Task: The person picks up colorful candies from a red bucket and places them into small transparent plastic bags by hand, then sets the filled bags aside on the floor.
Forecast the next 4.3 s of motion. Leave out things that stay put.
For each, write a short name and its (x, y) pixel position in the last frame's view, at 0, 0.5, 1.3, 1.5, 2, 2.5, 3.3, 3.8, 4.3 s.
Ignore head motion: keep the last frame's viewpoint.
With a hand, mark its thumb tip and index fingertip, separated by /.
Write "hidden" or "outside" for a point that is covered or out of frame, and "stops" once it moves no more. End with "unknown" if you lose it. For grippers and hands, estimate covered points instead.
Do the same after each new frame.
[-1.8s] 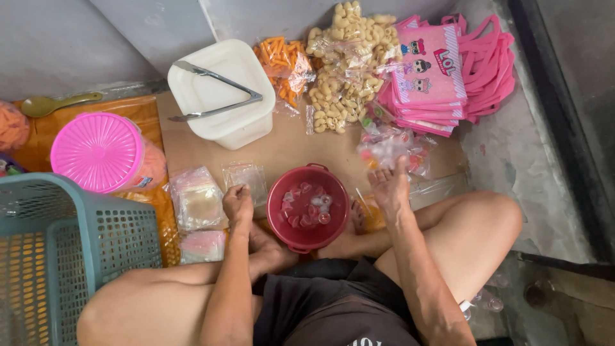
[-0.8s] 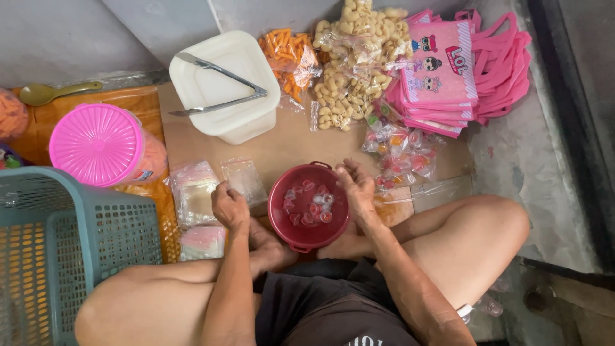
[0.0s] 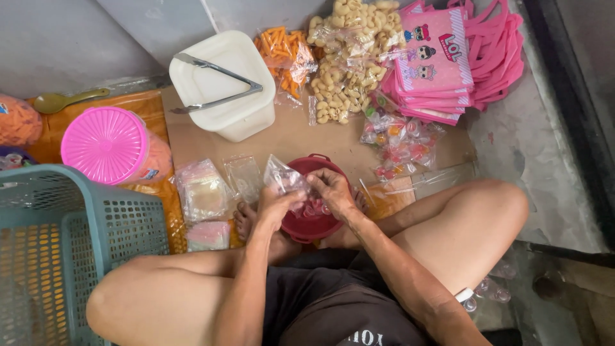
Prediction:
small transparent plastic bag: (284, 180) (264, 179) (275, 177) (276, 176) (267, 179) (271, 180) (281, 181) stops
red jelly candy: hidden hidden hidden hidden hidden (309, 178) (298, 175) (290, 176) hidden
left hand: (305, 190)/(295, 180) (283, 177)/(279, 179) (291, 171)/(291, 173) (294, 175)/(291, 178) (281, 172)/(282, 176) (285, 173)/(281, 179) (296, 179)/(290, 177) (292, 175)/(287, 175) (290, 174)/(286, 173)
right hand: (307, 182)/(307, 179) (325, 206)/(325, 201) (298, 191)/(299, 180) (299, 190)/(299, 182) (317, 213)/(316, 210) (304, 186)/(302, 173) (301, 181)/(302, 176) (295, 179)/(292, 174) (298, 178)/(298, 178)

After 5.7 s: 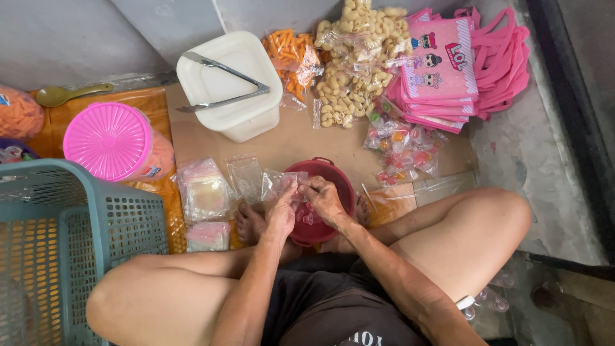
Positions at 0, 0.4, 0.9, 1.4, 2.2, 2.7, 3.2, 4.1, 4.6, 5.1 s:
red jelly candy: (288, 182) (279, 181) (276, 181) (271, 184) (266, 185) (268, 184) (270, 180) (274, 183) (271, 183) (269, 181)
right hand: (301, 188)/(299, 185) (296, 190)/(298, 182) (303, 194)/(290, 188) (307, 192)/(299, 185) (327, 202)/(325, 203) (308, 188)/(308, 190) (301, 187)/(308, 180) (302, 185)/(308, 178) (304, 186)/(307, 182) (304, 188)/(300, 182)

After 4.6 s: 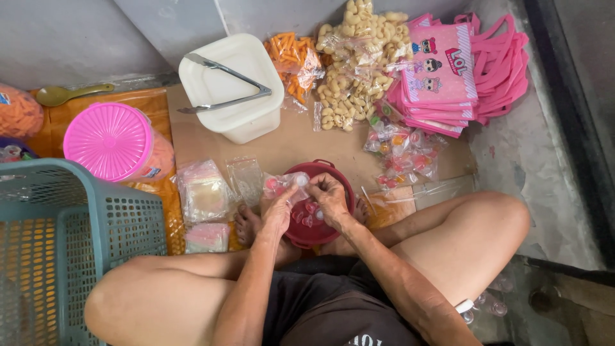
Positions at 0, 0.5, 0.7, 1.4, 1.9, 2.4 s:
whitish jelly candy: hidden hidden hidden hidden (314, 177) (286, 180)
right hand: (305, 188)/(308, 184) (306, 189)/(302, 183) (306, 192)/(300, 188) (326, 209)/(323, 208) (313, 184)/(316, 171) (302, 189)/(301, 189)

